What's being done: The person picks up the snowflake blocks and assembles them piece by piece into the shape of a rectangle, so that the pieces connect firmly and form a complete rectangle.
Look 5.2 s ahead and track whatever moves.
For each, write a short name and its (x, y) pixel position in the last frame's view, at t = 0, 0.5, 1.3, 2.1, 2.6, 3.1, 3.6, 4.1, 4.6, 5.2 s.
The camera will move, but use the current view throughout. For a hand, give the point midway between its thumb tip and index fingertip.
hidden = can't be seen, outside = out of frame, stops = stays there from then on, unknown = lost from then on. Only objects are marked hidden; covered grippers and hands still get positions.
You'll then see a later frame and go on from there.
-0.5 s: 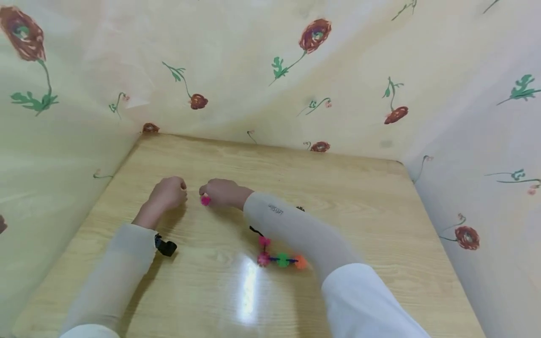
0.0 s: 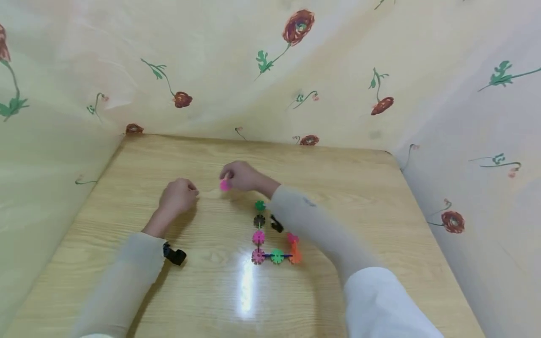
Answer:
pink snowflake block: (225, 185) (277, 196) (276, 203) (273, 203) stops
left hand: (207, 192) (266, 200) stops
right hand: (233, 186) (286, 192) (286, 202) (283, 200) (282, 198) (293, 204) stops

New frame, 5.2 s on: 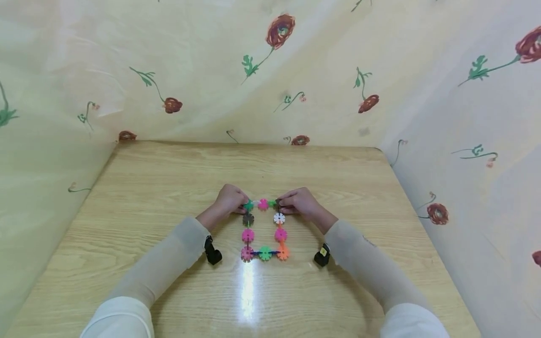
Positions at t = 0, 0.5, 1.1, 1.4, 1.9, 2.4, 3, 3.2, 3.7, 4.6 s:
pink snowflake block: (263, 204) (260, 201) (238, 200) (233, 211) (234, 215) (236, 213) (239, 213) (240, 212) hidden hidden
multicolored snowflake block frame: (265, 229) (265, 225) (258, 213) stops
left hand: (257, 201) (254, 200) (237, 212) (238, 227) (238, 198) (243, 198) (256, 211) (257, 207) (264, 203) (260, 214)
right hand: (287, 200) (293, 195) (304, 204) (299, 204) (294, 200) (295, 198) (283, 209) (282, 205) (271, 201) (274, 212)

